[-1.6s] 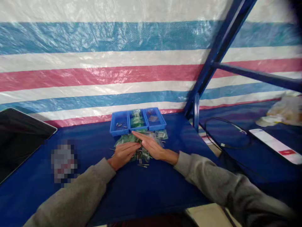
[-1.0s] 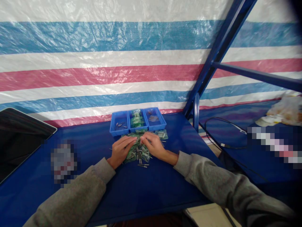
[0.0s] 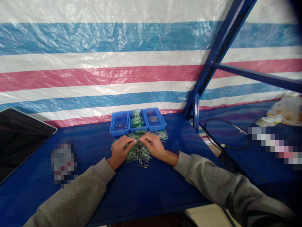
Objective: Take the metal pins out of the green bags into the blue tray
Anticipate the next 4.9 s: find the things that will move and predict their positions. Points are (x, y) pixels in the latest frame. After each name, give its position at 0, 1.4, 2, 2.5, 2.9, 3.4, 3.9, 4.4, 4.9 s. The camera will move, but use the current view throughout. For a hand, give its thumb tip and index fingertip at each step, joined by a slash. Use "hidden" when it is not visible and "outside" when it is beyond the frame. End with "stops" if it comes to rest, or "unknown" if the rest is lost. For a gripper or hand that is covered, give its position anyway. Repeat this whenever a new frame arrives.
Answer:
metal pin: (136, 141) (126, 129) (123, 124) (123, 124) (123, 124) (123, 124) hidden hidden hidden
left hand: (134, 143)/(135, 142) (127, 133)/(128, 131) (126, 140)/(123, 141) (125, 143)/(122, 144) (128, 135)/(126, 136) (135, 141)/(135, 139) stops
right hand: (142, 140)/(141, 144) (144, 137)/(140, 141) (142, 139)/(141, 143) (142, 139)/(141, 143) (142, 139)/(141, 143) (145, 137)/(141, 137) (142, 141)/(140, 142) stops

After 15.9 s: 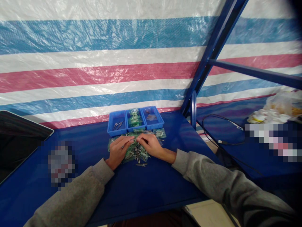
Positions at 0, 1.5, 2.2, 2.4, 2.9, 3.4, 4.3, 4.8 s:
bunch of metal pins: (124, 146) (118, 124) (118, 124) (118, 124) (118, 124) hidden hidden hidden
left hand: (131, 142)/(134, 139) (124, 138)/(122, 139) (132, 140)/(133, 138) (131, 140)/(132, 138) (131, 140)/(133, 138) (133, 141)/(134, 138) (130, 140)/(130, 141) (131, 142)/(134, 138)
right hand: (139, 139)/(139, 144) (140, 140)/(138, 141) (141, 136)/(140, 140) (141, 137)/(139, 137) (140, 138)/(138, 137) (140, 138)/(139, 139) (140, 138)/(140, 142) (140, 138)/(140, 143)

